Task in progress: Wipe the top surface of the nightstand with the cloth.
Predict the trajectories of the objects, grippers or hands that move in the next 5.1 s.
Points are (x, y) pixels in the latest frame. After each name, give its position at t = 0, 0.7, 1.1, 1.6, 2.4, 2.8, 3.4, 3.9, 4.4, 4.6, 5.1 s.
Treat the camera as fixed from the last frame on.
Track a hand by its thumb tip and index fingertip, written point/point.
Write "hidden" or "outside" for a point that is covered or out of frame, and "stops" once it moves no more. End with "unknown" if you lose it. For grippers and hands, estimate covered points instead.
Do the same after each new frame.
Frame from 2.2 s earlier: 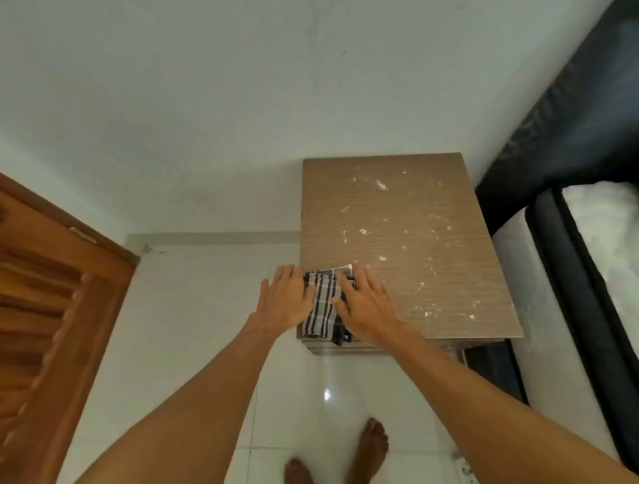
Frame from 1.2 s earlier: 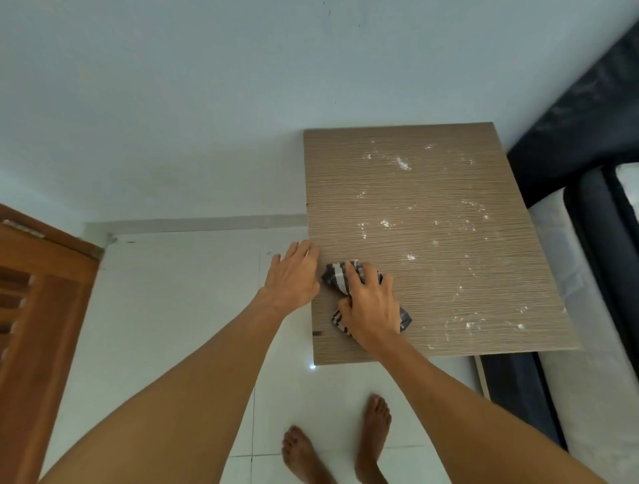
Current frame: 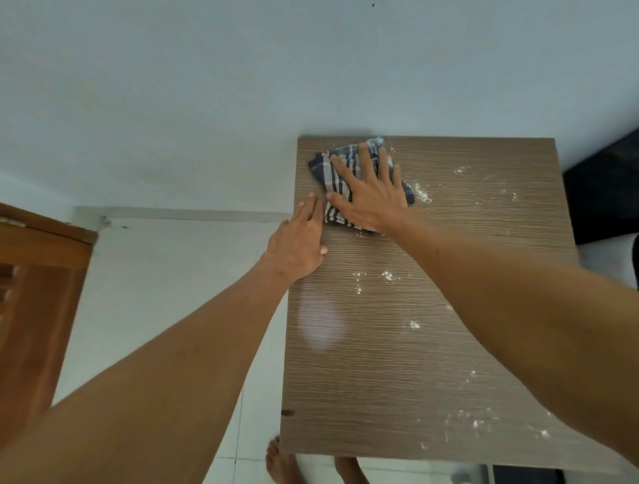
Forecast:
grey and white plaid cloth: (357, 185) (359, 298) (344, 359) (341, 424) (349, 396) (358, 446) (405, 184) (351, 155) (420, 213) (414, 246) (424, 191)
left hand: (324, 247)/(318, 194) (309, 287)/(310, 238) (312, 289)/(310, 244) (311, 325)/(311, 277) (309, 336)/(312, 285) (323, 328)/(316, 280) (371, 248)/(354, 200) (371, 249)/(352, 201) (372, 250)/(356, 193) stops
right hand: (329, 192)/(336, 155) (334, 308)/(337, 264) (330, 375)/(323, 334) (358, 466)/(317, 425) (331, 414)/(337, 368) outside/(345, 449) (412, 207)/(410, 168) (357, 172)/(344, 141) (394, 228)/(406, 195) (411, 278)/(397, 239) (395, 204)/(407, 162)

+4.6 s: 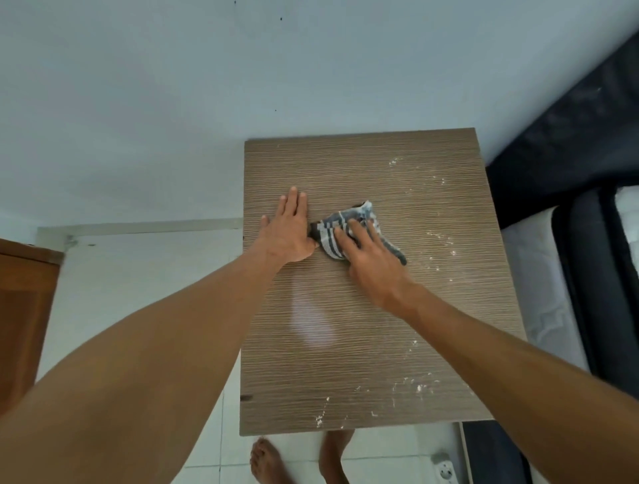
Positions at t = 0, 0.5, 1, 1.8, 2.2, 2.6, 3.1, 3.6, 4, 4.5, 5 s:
grey and white plaid cloth: (353, 233) (358, 180) (349, 264) (341, 393) (347, 348) (331, 410) (385, 302) (392, 151) (385, 197) (362, 292) (343, 384)
left hand: (315, 242)/(300, 190) (319, 240)/(301, 191) (300, 269)/(297, 219) (289, 370)/(289, 320) (289, 368)/(288, 317) (291, 370)/(290, 319) (336, 321)/(332, 271) (360, 243)/(347, 197) (356, 244)/(346, 197) (304, 309)/(300, 254) (292, 358)/(291, 306)
right hand: (355, 262)/(340, 228) (335, 196)/(345, 157) (326, 286)/(327, 245) (371, 412)/(334, 384) (312, 384)/(325, 325) (351, 453)/(310, 417) (402, 324)/(372, 291) (397, 175)/(392, 139) (364, 202)/(368, 170) (340, 314)/(337, 264) (322, 411)/(316, 363)

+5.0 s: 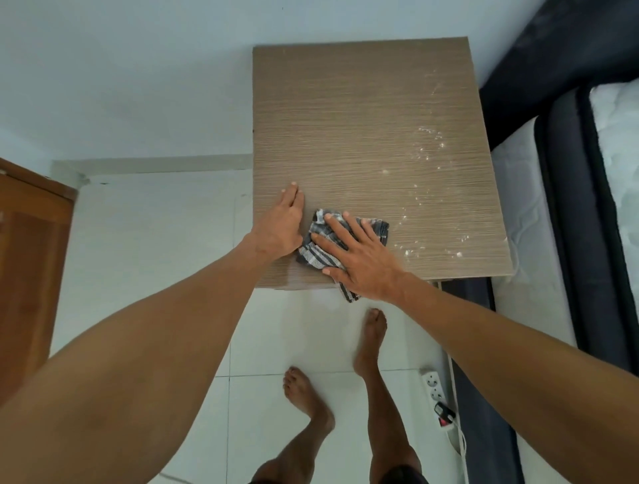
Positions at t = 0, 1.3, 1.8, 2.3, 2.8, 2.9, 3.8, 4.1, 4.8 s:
grey and white plaid cloth: (341, 248) (349, 236) (366, 258) (419, 74) (414, 73) (409, 85) (387, 251) (390, 295) (441, 107)
left hand: (297, 230)/(297, 185) (308, 224)/(308, 178) (329, 215)/(332, 168) (378, 153)/(370, 112) (377, 153)/(370, 108) (378, 152)/(371, 106) (348, 236)/(348, 193) (344, 258)/(352, 214) (404, 184)/(394, 143)
right hand: (324, 266)/(318, 235) (329, 257)/(324, 221) (389, 280)/(354, 254) (443, 90)/(422, 57) (396, 90)/(400, 60) (393, 106)/(395, 77) (408, 276)/(371, 242) (420, 315)/(379, 294) (461, 119)/(442, 89)

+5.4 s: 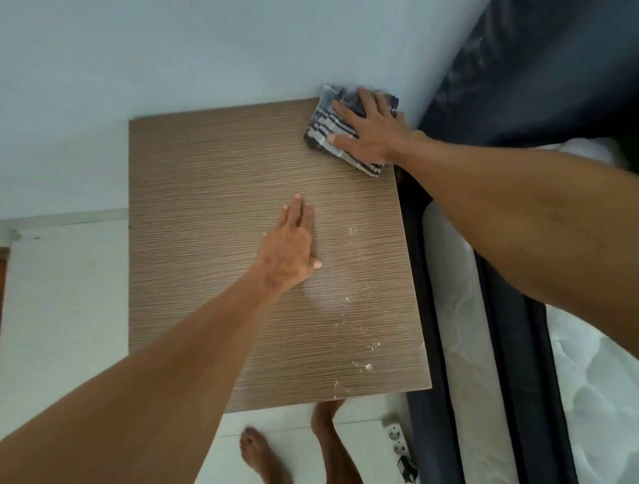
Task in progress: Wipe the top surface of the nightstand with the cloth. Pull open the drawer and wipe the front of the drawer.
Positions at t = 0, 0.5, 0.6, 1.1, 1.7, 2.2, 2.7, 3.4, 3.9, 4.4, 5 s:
grey and white plaid cloth: (350, 127) (342, 205) (342, 226) (326, 351) (400, 346) (385, 128) (370, 165) (400, 333) (382, 444) (452, 363) (437, 441)
left hand: (318, 264)/(305, 198) (316, 268)/(302, 211) (309, 282)/(301, 229) (274, 366)/(273, 308) (329, 339)/(322, 286) (351, 280)/(334, 216) (349, 281)/(334, 216) (336, 352)/(329, 299) (312, 424)/(311, 371) (311, 426)/(311, 379) (314, 456)/(312, 404)
right hand: (331, 139)/(338, 106) (321, 228)/(327, 187) (320, 251)/(327, 209) (308, 385)/(311, 334) (429, 376)/(404, 337) (401, 153)/(395, 115) (362, 179)/(373, 150) (389, 358)/(405, 320) outside/(392, 437) (444, 391)/(467, 362) (439, 441)/(447, 431)

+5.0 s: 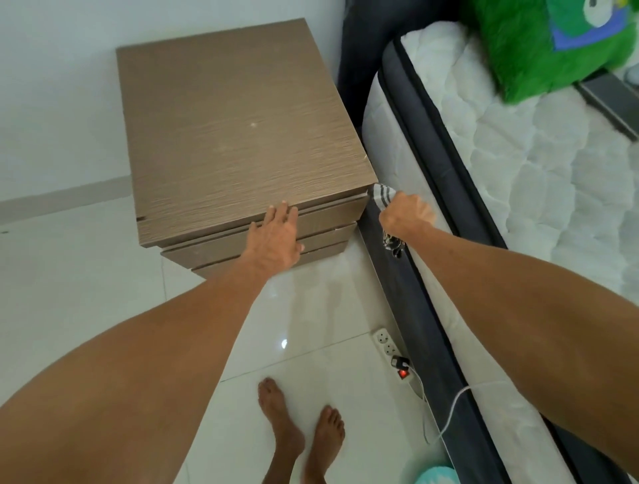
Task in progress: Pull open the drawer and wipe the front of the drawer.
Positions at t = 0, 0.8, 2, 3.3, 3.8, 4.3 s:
grey and white plaid cloth: (390, 218) (337, 202) (293, 226) (246, 268) (248, 239) (329, 218)
wood-grain top drawer: (270, 234) (270, 234) (271, 238) (273, 251) (275, 246) (274, 240)
left hand: (300, 244)/(292, 204) (171, 254)/(148, 245) (168, 268)/(165, 260) (133, 264)/(172, 261) (171, 258)/(178, 263) (183, 249)/(175, 253)
right hand: (391, 211)/(396, 209) (330, 206)/(356, 199) (271, 231)/(291, 216) (245, 273)/(252, 262) (236, 255)/(245, 229) (324, 225)/(337, 204)

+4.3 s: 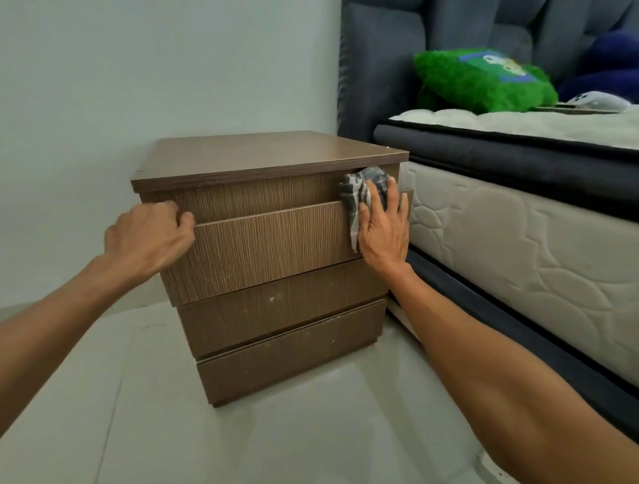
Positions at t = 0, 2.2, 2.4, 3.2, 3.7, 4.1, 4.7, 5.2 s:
grey and white plaid cloth: (365, 202) hidden (260, 277) (308, 237) (395, 242) (328, 239) (392, 279) (348, 290)
wood-grain top drawer: (300, 244) (314, 238) (313, 238) (310, 239) (307, 238) (300, 241) (304, 235) (301, 231)
left hand: (185, 206)/(170, 226) (267, 186)/(264, 211) (267, 184)/(266, 217) (271, 210)/(266, 216) (266, 228)/(264, 204) (263, 227)/(260, 202) (257, 230)/(259, 199) (245, 237)/(254, 204)

